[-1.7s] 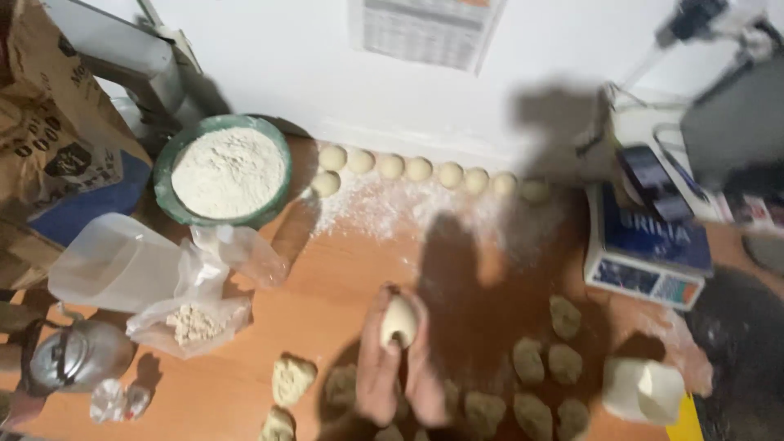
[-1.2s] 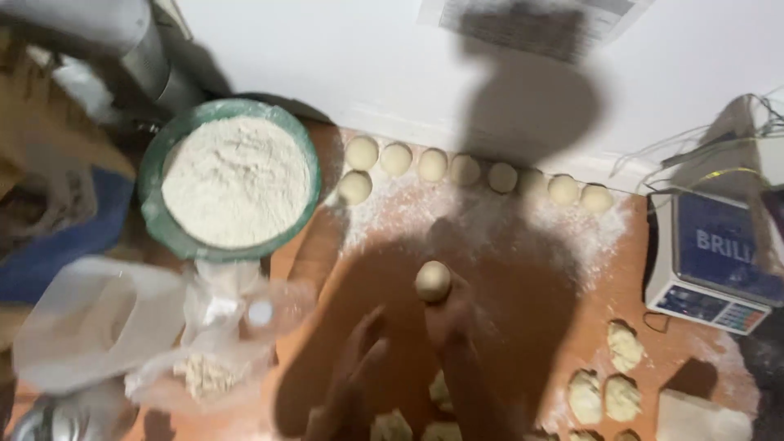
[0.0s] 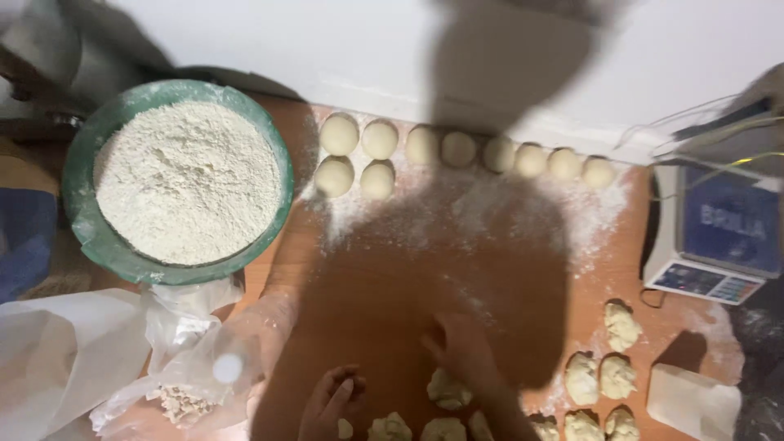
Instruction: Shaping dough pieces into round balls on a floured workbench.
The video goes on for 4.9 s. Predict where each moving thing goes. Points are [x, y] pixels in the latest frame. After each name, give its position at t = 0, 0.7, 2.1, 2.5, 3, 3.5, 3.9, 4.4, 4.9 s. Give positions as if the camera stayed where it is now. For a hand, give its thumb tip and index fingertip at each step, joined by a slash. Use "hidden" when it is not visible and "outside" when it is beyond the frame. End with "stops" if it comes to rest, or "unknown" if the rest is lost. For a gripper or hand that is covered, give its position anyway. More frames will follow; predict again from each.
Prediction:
pale dough piece: [448, 388] [378, 346] [478, 345] [487, 363] [503, 378] [510, 370] [494, 393] stops
left hand: [345, 379]/[354, 368] [385, 379]/[391, 367] outside outside outside outside outside outside outside
right hand: [421, 341]/[435, 316] [433, 401]/[433, 382] outside/[543, 440] outside outside outside outside outside outside

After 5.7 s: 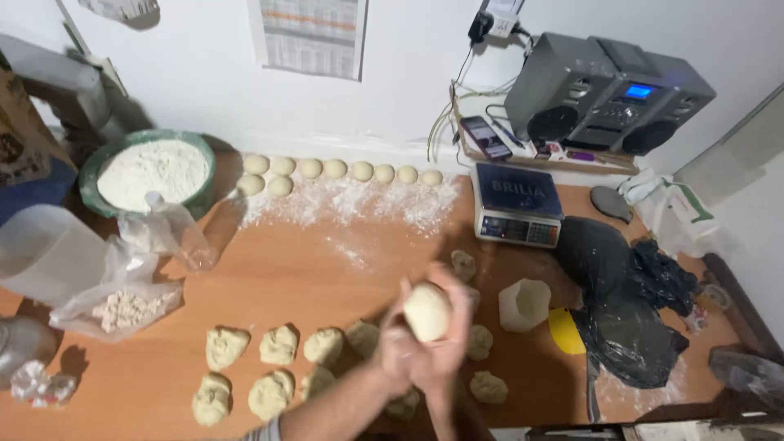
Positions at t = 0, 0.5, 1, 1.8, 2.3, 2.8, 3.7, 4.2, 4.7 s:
pale dough piece: [426, 312] [471, 325] [500, 326] [482, 309] [442, 317] [392, 306] [392, 289] [441, 307] [465, 311]
left hand: [384, 283]/[425, 283] [413, 269]/[466, 252] [450, 265]/[504, 255] [429, 283]/[475, 269] [384, 249]/[446, 233] [368, 238]/[394, 247] [345, 236]/[404, 220] [386, 246]/[440, 226] [410, 254]/[463, 236]
right hand: [374, 342]/[417, 282] [448, 339]/[471, 285] [498, 367]/[514, 296] [462, 356]/[484, 276] [419, 334]/[440, 283] [359, 343]/[399, 279] [357, 315]/[400, 267] [410, 334]/[433, 265] [460, 359]/[472, 279]

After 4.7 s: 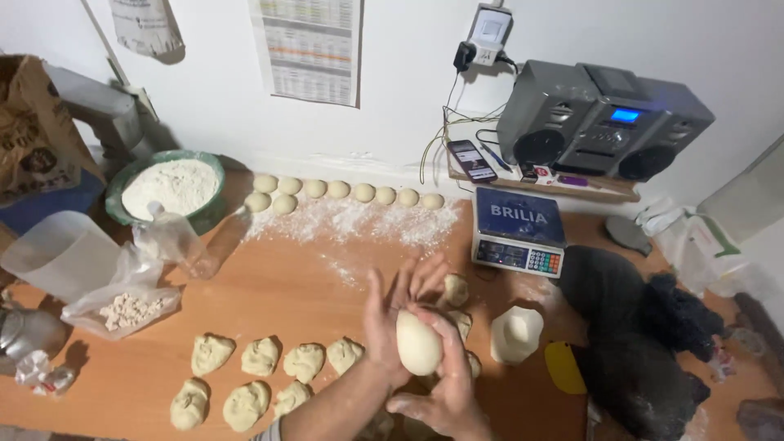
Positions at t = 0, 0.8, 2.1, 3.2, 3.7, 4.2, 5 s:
pale dough piece: [418, 343] [321, 383] [302, 273] [315, 202] [315, 190] stops
left hand: [372, 281]/[426, 267] [332, 312]/[390, 307] [299, 267]/[322, 265] [268, 289]/[276, 289] [271, 345]/[279, 341] [273, 352]/[282, 351] [273, 340]/[281, 341]
right hand: [400, 391]/[429, 310] [334, 415]/[373, 323] [339, 295]/[323, 287] [331, 235]/[345, 222] [322, 226]/[344, 213] [328, 237]/[346, 217] [328, 280]/[338, 272]

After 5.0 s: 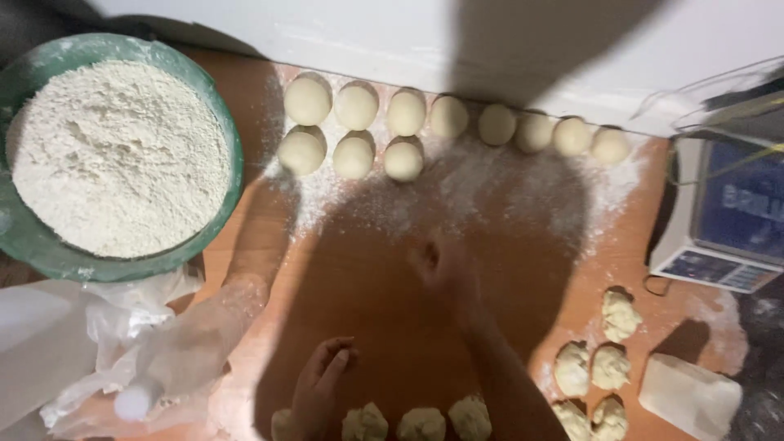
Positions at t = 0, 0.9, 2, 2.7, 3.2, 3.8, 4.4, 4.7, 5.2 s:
pale dough piece: [619, 315] [620, 271] outside outside outside outside outside outside outside
left hand: [343, 345]/[350, 334] [340, 388]/[334, 374] outside/[499, 418] [523, 414]/[506, 378] [578, 429]/[564, 394] [583, 413]/[577, 399] [549, 377]/[542, 363] [587, 426]/[555, 370] [557, 428]/[554, 398]
right hand: [411, 253]/[424, 236] [618, 254]/[629, 258] [565, 397]/[531, 377] [553, 404]/[551, 378] [601, 386]/[577, 353] [654, 420]/[605, 380] [604, 419]/[577, 385] [626, 392]/[597, 357] [610, 412]/[580, 364]

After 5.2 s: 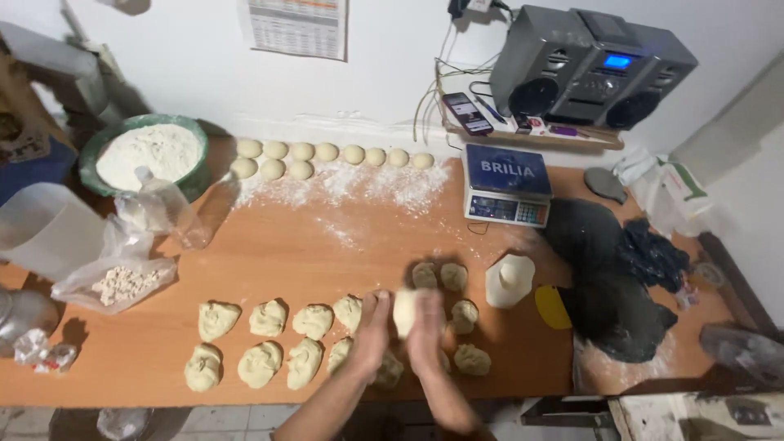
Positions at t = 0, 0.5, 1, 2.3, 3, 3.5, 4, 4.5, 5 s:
pale dough piece: [405, 312] [382, 319] [357, 326] [470, 304] [488, 285] [486, 296] [439, 304] [424, 291] [410, 299]
left hand: [380, 295]/[391, 297] [365, 295]/[377, 291] [347, 297]/[368, 290] [423, 264]/[467, 250] [458, 255]/[491, 248] [435, 261]/[479, 248] [386, 240]/[434, 218] [389, 248]/[443, 243] [354, 251]/[410, 237]
right hand: [426, 297]/[421, 292] [407, 293]/[411, 284] [384, 308]/[384, 301] [453, 312]/[475, 263] [477, 319]/[492, 257] [463, 321]/[473, 265] [425, 341]/[445, 268] [399, 327]/[427, 259] [377, 320]/[405, 258]

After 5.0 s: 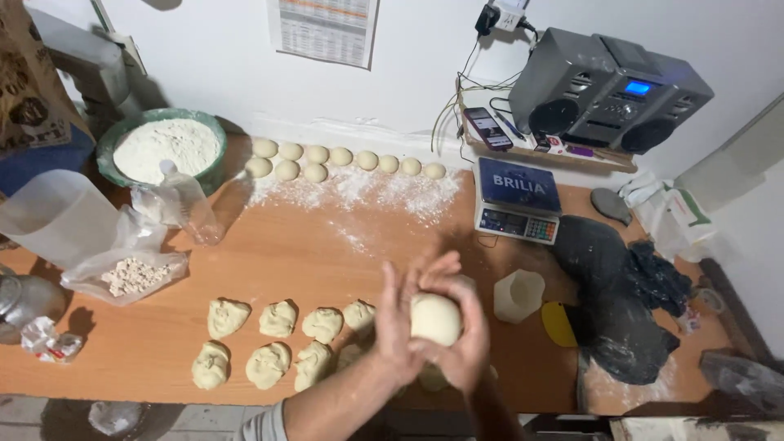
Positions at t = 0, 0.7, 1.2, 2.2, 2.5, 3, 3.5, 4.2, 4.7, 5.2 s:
pale dough piece: [435, 320] [434, 315] [438, 331] [483, 322] [497, 324] [498, 334] [507, 319] [476, 341] [447, 325] [401, 310]
left hand: [380, 267]/[434, 256] [397, 271]/[445, 269] [385, 263]/[441, 250] [431, 281]/[478, 273] [449, 280]/[490, 271] [450, 261]/[491, 248] [466, 271]/[501, 258] [424, 274]/[471, 257] [398, 271]/[451, 262] [381, 302]/[398, 280]
right hand: [404, 341]/[432, 278] [400, 332]/[432, 280] [388, 356]/[429, 297] [449, 340]/[474, 283] [468, 340]/[489, 284] [493, 367]/[501, 299] [503, 365]/[510, 289] [476, 394]/[480, 307] [420, 356]/[446, 291] [443, 304]/[427, 297]

